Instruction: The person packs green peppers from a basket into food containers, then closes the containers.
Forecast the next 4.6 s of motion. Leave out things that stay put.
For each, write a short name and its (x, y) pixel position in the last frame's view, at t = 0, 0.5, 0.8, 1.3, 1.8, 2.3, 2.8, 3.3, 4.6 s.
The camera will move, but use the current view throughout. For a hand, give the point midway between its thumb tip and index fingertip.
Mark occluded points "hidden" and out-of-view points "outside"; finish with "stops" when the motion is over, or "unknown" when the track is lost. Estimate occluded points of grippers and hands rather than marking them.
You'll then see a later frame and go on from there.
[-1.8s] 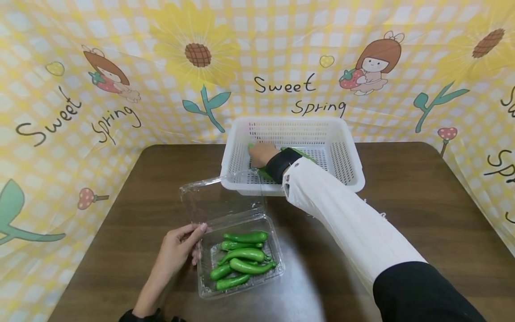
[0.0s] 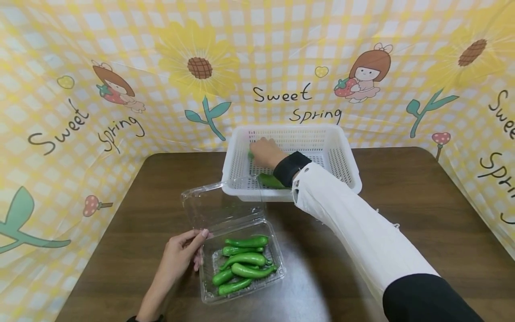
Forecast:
small slim green pepper: (251, 156) (250, 157) (251, 159) (254, 158) (259, 156) (267, 151) (275, 150) (282, 155) (245, 219)
right hand: (247, 158) (242, 153) (243, 151) (246, 150) (251, 149) (261, 146) (271, 145) (281, 153) (249, 223)

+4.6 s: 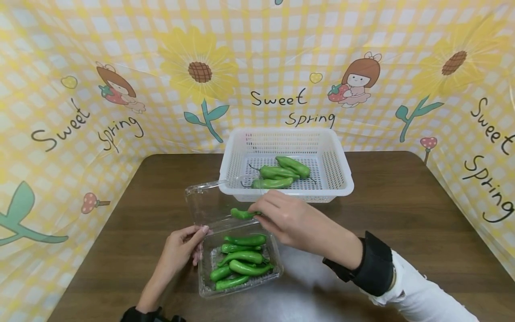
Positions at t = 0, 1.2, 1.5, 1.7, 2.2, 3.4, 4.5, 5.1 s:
small slim green pepper: (242, 214) (209, 252) (209, 254) (210, 254) (213, 254) (212, 259) stops
right hand: (246, 217) (207, 262) (208, 264) (206, 263) (206, 275) (212, 279) (240, 184) (261, 136)

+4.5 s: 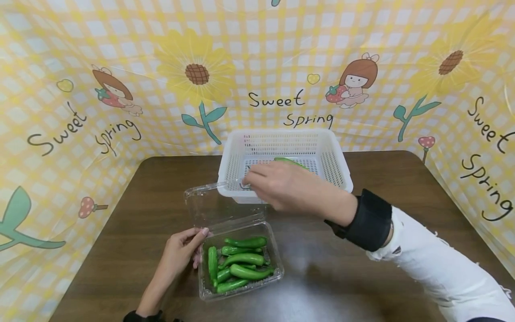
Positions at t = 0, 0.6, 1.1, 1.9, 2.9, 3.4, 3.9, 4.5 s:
long light green pepper: (288, 162) (288, 162) (288, 162) (291, 166) (287, 165) (286, 156) (288, 152) (287, 149)
right hand: (239, 187) (260, 138) (272, 140) (284, 164) (287, 168) (285, 158) (287, 154) (287, 153)

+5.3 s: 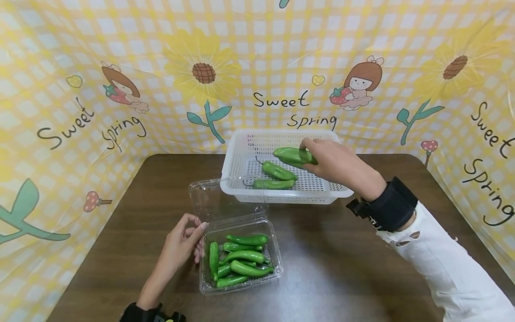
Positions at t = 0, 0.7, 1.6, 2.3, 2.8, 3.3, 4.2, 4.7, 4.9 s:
long light green pepper: (295, 157) (275, 189) (240, 232) (231, 234) (229, 237) (230, 239) (233, 241) (238, 238) (238, 238)
right hand: (294, 161) (275, 192) (240, 229) (232, 232) (231, 232) (231, 236) (229, 229) (239, 203) (252, 182)

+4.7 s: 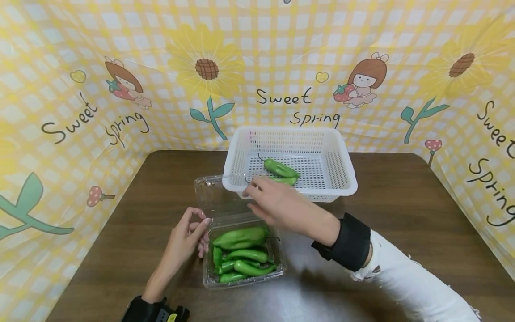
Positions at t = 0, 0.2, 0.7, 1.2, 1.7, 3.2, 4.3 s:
thick green pepper: (282, 182) (282, 182) (282, 182) (282, 182) (282, 182) (272, 178) (287, 161)
right hand: (241, 200) (254, 179) (271, 157) (267, 165) (264, 174) (271, 183) (292, 169)

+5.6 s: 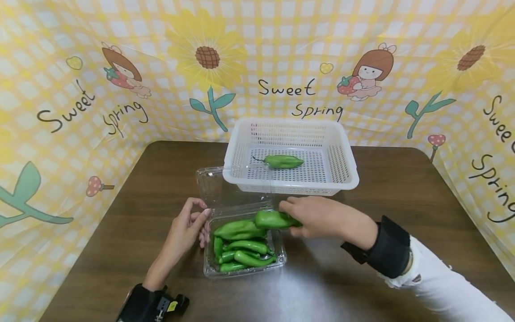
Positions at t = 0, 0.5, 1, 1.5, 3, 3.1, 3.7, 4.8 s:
thick green pepper: (276, 219) (247, 243) (240, 242) (239, 239) (245, 236) stops
right hand: (279, 224) (252, 241) (245, 242) (243, 240) (257, 171) (260, 164) (269, 134) (275, 164)

